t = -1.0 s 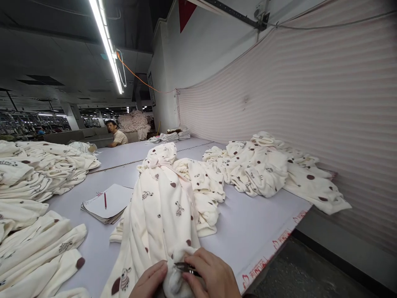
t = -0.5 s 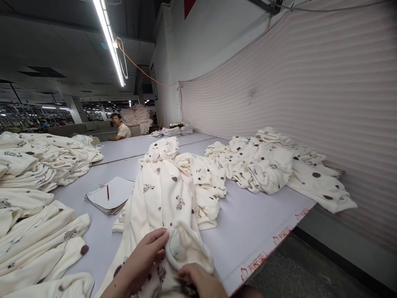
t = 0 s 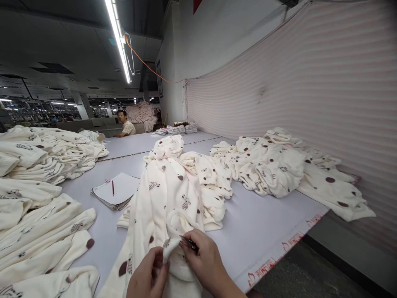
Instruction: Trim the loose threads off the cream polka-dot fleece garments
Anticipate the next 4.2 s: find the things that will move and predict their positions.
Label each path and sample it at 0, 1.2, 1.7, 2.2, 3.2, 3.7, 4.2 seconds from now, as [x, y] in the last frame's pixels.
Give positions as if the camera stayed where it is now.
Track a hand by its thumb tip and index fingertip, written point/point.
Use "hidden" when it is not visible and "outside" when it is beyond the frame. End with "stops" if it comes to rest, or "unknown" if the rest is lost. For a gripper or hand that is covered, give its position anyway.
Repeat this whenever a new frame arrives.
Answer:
small black thread snips: [190, 244] [195, 247] [190, 243] [186, 239] [162, 275] [165, 266] [182, 242]
cream polka-dot fleece garment: [171, 209] [170, 204] [169, 206] [168, 209] [167, 210] [164, 211] [159, 206]
left hand: [169, 264]/[166, 260] [171, 230]/[174, 229] unknown
right hand: [186, 244]/[184, 248] [188, 253]/[185, 247] unknown

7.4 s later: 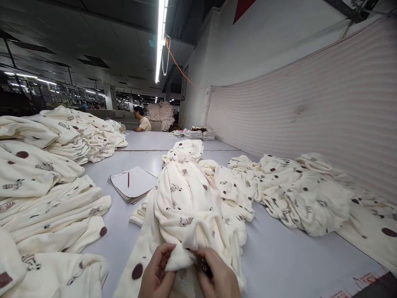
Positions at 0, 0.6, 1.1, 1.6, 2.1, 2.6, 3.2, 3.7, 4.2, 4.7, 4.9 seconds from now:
small black thread snips: [202, 264] [200, 268] [209, 248] [212, 255] [213, 257] [234, 254] [200, 258] [198, 252] [211, 234] [206, 248] [208, 254]
cream polka-dot fleece garment: [189, 209] [192, 209] [190, 205] [191, 204] [191, 208] [193, 206] [188, 204] [187, 201] [190, 201] [193, 202] [193, 203]
left hand: [178, 264]/[175, 247] [181, 265]/[180, 249] [183, 259]/[188, 259] [181, 243]/[193, 243] [189, 248]/[199, 244] [203, 239]/[210, 245] [173, 246]/[172, 247] [176, 248]/[178, 241] [179, 244]/[182, 244] [182, 237]/[190, 239] [181, 235]/[193, 242]
right hand: [201, 267]/[193, 257] [195, 266]/[189, 258] [214, 257]/[204, 248] [207, 256]/[201, 250] [206, 252]/[201, 248] [224, 251]/[220, 248] [190, 257]/[189, 257] [194, 255]/[190, 246] [213, 240]/[204, 233] [205, 247]/[198, 239] [203, 255]/[199, 243]

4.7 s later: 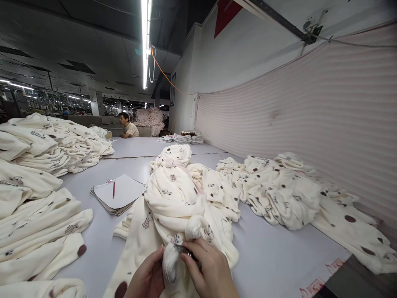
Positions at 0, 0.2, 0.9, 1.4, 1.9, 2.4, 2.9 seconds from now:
small black thread snips: [189, 254] [192, 260] [194, 258] [202, 262] outside [162, 276] outside
cream polka-dot fleece garment: [176, 209] [177, 209] [177, 208] [174, 217] [175, 221] [170, 222] [165, 221]
left hand: [165, 246]/[172, 248] [163, 244]/[176, 250] [164, 247]/[178, 256] [159, 253]/[163, 246] [136, 267]/[144, 255] outside [109, 283]/[119, 276]
right hand: [188, 254]/[182, 246] [186, 263]/[182, 250] [190, 259]/[186, 252] [191, 259]/[190, 254] outside [151, 276]/[154, 289] outside/[131, 296]

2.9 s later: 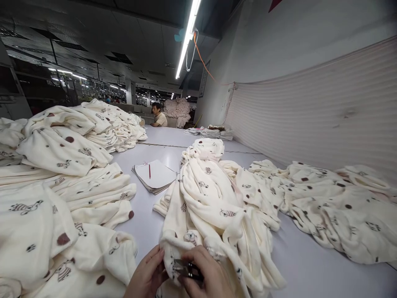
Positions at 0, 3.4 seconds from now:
small black thread snips: [189, 270] [231, 276]
left hand: [167, 248]/[173, 245] [196, 255]/[202, 256]
right hand: [191, 278]/[182, 265] [221, 271]/[219, 255]

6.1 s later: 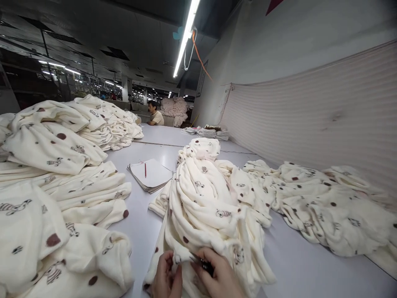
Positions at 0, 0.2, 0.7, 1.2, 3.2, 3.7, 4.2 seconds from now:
small black thread snips: [204, 264] [218, 235] [218, 262] [233, 261] [212, 261] [207, 252] [213, 254]
left hand: [180, 261]/[178, 252] [191, 260]/[198, 258] [195, 253]/[202, 249] [212, 252]/[221, 251] unknown
right hand: [197, 260]/[195, 266] [214, 237]/[209, 235] [215, 261]/[208, 256] [226, 260]/[219, 258] [204, 259]/[199, 250] [200, 251]/[195, 245] [204, 250]/[198, 246]

